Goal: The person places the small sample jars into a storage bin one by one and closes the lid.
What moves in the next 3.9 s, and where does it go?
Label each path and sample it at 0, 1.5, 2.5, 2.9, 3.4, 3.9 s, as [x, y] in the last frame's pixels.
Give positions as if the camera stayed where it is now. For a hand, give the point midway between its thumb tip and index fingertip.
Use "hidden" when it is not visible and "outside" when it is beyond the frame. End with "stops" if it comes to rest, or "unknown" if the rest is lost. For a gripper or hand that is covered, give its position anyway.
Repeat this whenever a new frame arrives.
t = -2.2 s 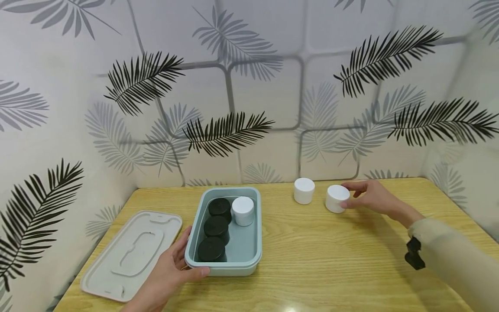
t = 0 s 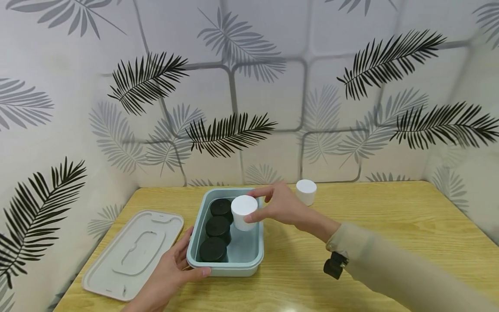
small white jar: [245, 212] [242, 232] stops
right hand: [247, 205] [244, 222] [244, 218] [268, 197] [301, 183] [303, 185]

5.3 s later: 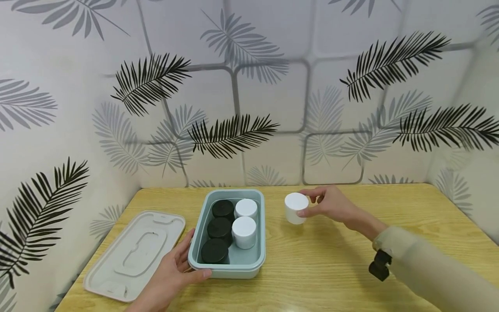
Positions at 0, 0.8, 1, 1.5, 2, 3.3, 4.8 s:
small white jar: [296, 208] [269, 213] [266, 217] [250, 231] [245, 238] [243, 255] [243, 253]
left hand: [208, 238] [208, 238] [209, 238] [208, 238] [209, 238] [209, 239] [145, 237]
right hand: [295, 200] [267, 204] [265, 207] [253, 218] [246, 225] [245, 239] [288, 220]

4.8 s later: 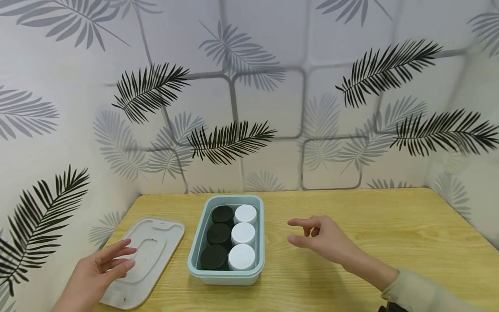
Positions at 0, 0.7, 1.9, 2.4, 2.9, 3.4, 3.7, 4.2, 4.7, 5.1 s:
white plastic bin lid: [141, 260] [141, 260] hidden hidden [140, 254] [143, 235] [151, 226] [168, 215] [185, 209] [194, 205]
left hand: [144, 243] [106, 251] unknown
right hand: [286, 224] [296, 230] [288, 233] [286, 231] [284, 227] [279, 217] [273, 212] [263, 206] [249, 202] [244, 199]

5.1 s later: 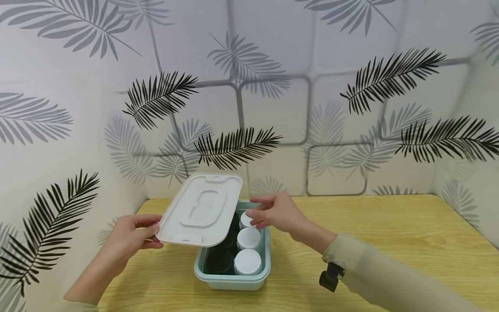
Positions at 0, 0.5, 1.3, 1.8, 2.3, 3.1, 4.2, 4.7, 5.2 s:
white plastic bin lid: [202, 209] [213, 208] [224, 209] [228, 211] [232, 211] [233, 197] [232, 204] [232, 218] [234, 231]
left hand: [170, 218] [181, 215] [193, 217] [198, 217] [205, 209] [205, 196] [206, 201] [213, 221] [216, 231]
right hand: [249, 203] [252, 199] [259, 198] [263, 199] [267, 200] [268, 190] [267, 201] [266, 214] [267, 225]

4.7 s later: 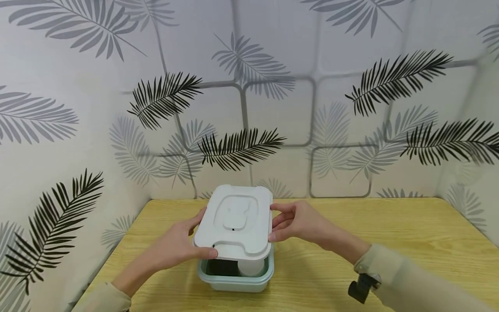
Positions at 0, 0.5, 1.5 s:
white plastic bin lid: [235, 219] [237, 232] hidden
left hand: [217, 221] [220, 232] unknown
right hand: [270, 216] [270, 227] unknown

